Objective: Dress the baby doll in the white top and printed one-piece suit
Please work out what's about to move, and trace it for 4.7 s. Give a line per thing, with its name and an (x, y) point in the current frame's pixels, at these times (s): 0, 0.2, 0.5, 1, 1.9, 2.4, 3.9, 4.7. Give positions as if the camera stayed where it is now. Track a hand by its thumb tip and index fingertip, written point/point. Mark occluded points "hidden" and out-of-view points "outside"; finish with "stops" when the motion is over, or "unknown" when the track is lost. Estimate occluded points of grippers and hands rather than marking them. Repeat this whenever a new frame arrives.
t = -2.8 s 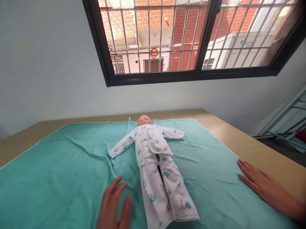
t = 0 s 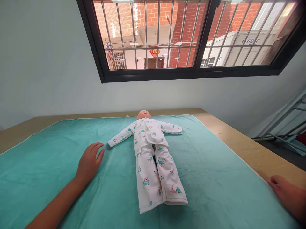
left hand: (105, 150)/(105, 145) (143, 193)/(141, 175) (148, 202)/(149, 207) (149, 207)/(151, 201) (152, 184)/(157, 185) (142, 149)/(144, 147) (104, 141)/(105, 133) (112, 138)/(115, 136)

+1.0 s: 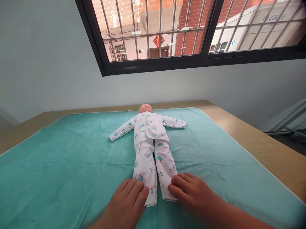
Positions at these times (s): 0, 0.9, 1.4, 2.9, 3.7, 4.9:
left hand: (146, 197)/(149, 191) (148, 176)/(153, 176) (141, 142)/(144, 140) (106, 134)/(106, 127) (113, 131)/(116, 129) (102, 131)/(101, 128)
right hand: (173, 189)/(172, 193) (171, 208)/(176, 210) (162, 139)/(158, 139) (191, 127)/(187, 124) (189, 126)/(186, 125) (201, 122)/(202, 119)

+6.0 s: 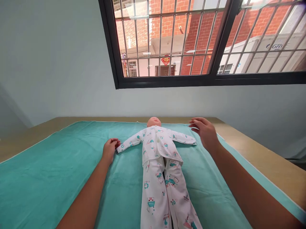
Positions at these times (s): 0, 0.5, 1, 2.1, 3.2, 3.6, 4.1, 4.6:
left hand: (117, 142)/(117, 139) (118, 140)/(120, 139) (153, 126)/(154, 122) (155, 127)/(156, 126) (154, 128)/(155, 127) (154, 126)/(153, 127) stops
right hand: (193, 119)/(191, 119) (152, 126)/(155, 128) (154, 129)/(155, 127) (156, 126)/(156, 129) (156, 124)/(160, 127) (157, 124)/(160, 127) (159, 128)/(159, 129) (157, 125)/(158, 127)

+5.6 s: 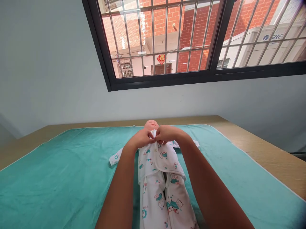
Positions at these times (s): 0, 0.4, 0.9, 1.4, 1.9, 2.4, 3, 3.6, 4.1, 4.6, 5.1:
white printed baby top: (158, 155) (158, 154) (158, 154) (157, 154) (157, 153) (157, 153) (157, 146) (156, 147) (156, 147) (156, 147) (156, 144)
left hand: (154, 142)/(153, 143) (154, 140)/(153, 142) (155, 143)/(155, 141) (153, 141)/(154, 143) (154, 142)/(153, 144) (152, 141)/(153, 141) (153, 145)/(156, 145) (155, 154)/(155, 153) (154, 152)/(156, 153) (154, 153)/(158, 152) (159, 161)/(164, 169)
right hand: (157, 142)/(159, 143) (161, 143)/(161, 143) (161, 141)/(159, 142) (161, 141)/(159, 142) (159, 140)/(157, 140) (160, 141)/(160, 140) (158, 158)/(159, 156) (156, 167)/(155, 156) (159, 154)/(160, 160) (161, 153)/(158, 157) (161, 150)/(164, 156)

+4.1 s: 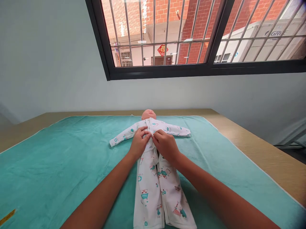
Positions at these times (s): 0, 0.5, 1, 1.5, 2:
white printed baby top: (152, 130) (151, 130) (152, 127) (161, 130) (169, 131)
left hand: (149, 134)/(151, 135) (149, 135)/(152, 135) (153, 141)/(157, 148) (141, 134)/(142, 132) (119, 136)/(122, 136)
right hand: (154, 136)/(154, 141) (155, 135)/(153, 138) (155, 133)/(158, 137) (168, 130)/(171, 133) (189, 132)/(191, 134)

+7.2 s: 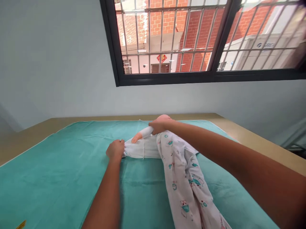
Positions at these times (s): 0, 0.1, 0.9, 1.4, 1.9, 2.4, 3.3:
baby doll: (164, 119) (163, 120) (153, 124) stops
white printed baby top: (145, 148) (144, 150) (186, 140) (189, 139) (189, 139) (189, 139) (191, 134)
printed one-piece suit: (183, 172) (181, 171) (167, 163) stops
teal towel: (143, 177) (143, 177) (143, 177) (210, 164) (209, 162) (211, 167) (211, 167)
left hand: (121, 141)/(122, 145) (122, 141)/(122, 145) (126, 140)/(124, 145) (128, 139)/(127, 145) (124, 138)/(123, 144) (126, 137)/(124, 142) (183, 135)/(180, 132)

